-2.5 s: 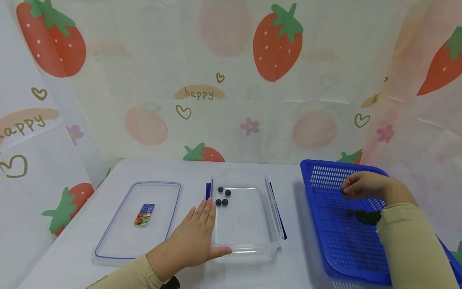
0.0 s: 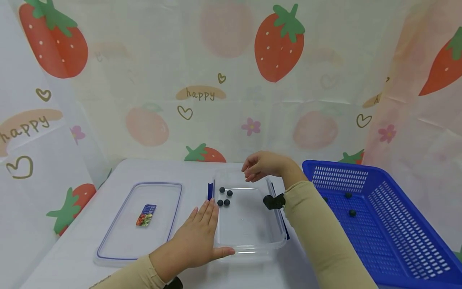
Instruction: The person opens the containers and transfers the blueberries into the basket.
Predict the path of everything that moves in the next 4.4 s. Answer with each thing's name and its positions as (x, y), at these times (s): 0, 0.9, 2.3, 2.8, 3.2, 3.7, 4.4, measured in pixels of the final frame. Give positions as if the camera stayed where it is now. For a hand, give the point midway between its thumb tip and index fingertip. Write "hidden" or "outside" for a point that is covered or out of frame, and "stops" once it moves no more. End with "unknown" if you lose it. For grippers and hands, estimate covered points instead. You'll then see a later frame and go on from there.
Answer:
dark blueberry: (227, 202) (227, 202) (234, 188) (264, 168) (301, 167) (330, 188) (340, 211)
right hand: (240, 172) (226, 196) (231, 185) (260, 166) (293, 166) (320, 186) (329, 204)

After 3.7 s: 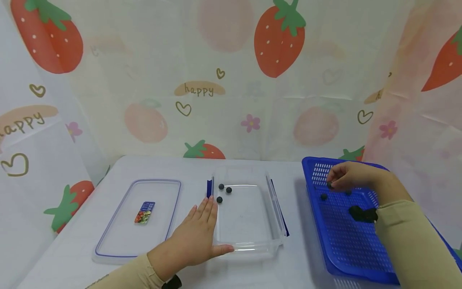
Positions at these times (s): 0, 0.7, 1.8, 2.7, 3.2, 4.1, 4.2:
dark blueberry: (330, 185) (340, 209) (324, 213) stops
right hand: (320, 183) (329, 202) (306, 167) (237, 170) (219, 183) (220, 194) (220, 194)

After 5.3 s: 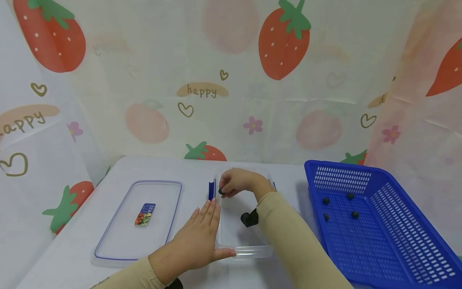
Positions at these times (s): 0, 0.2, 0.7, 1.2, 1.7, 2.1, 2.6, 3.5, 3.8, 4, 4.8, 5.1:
dark blueberry: (221, 192) (227, 183) (265, 164) (311, 167) (336, 186) (348, 210) (352, 215) (344, 233) stops
right hand: (220, 187) (226, 180) (262, 163) (304, 166) (326, 184) (337, 204) (340, 209) (339, 186) (323, 174) (304, 167) (246, 170) (232, 174)

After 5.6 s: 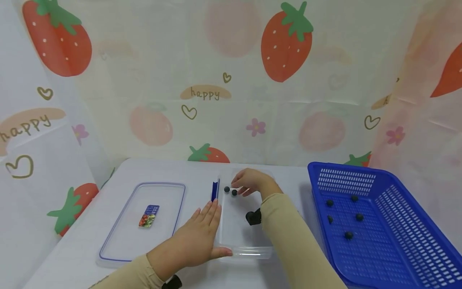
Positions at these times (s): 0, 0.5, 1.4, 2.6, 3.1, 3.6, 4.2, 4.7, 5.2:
dark blueberry: (235, 193) (232, 194) (224, 196) (251, 163) (290, 155) (340, 161) (361, 194) (342, 212) (342, 212)
right hand: (229, 183) (230, 188) (223, 194) (247, 163) (281, 155) (326, 162) (346, 190) (348, 198) (351, 189)

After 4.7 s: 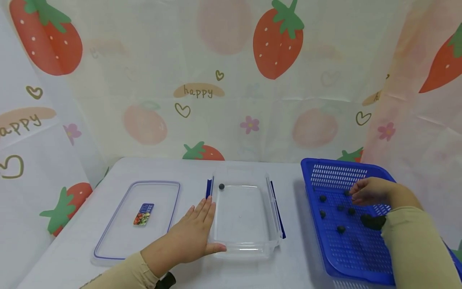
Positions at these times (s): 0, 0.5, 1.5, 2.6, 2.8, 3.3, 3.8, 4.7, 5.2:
dark blueberry: (221, 186) (221, 186) (221, 186) (221, 186) (221, 186) (219, 186) (219, 186) (220, 177) (250, 157)
right hand: (340, 193) (343, 184) (289, 155) (222, 178) (222, 183) (220, 185) (219, 185) (220, 175) (246, 157)

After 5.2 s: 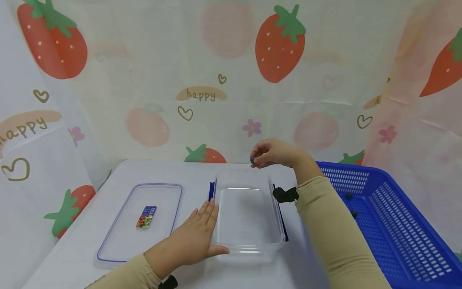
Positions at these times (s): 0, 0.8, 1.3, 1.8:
dark blueberry: (253, 160) (315, 174) (344, 199) (357, 215)
right hand: (249, 160) (307, 173) (334, 196) (347, 211)

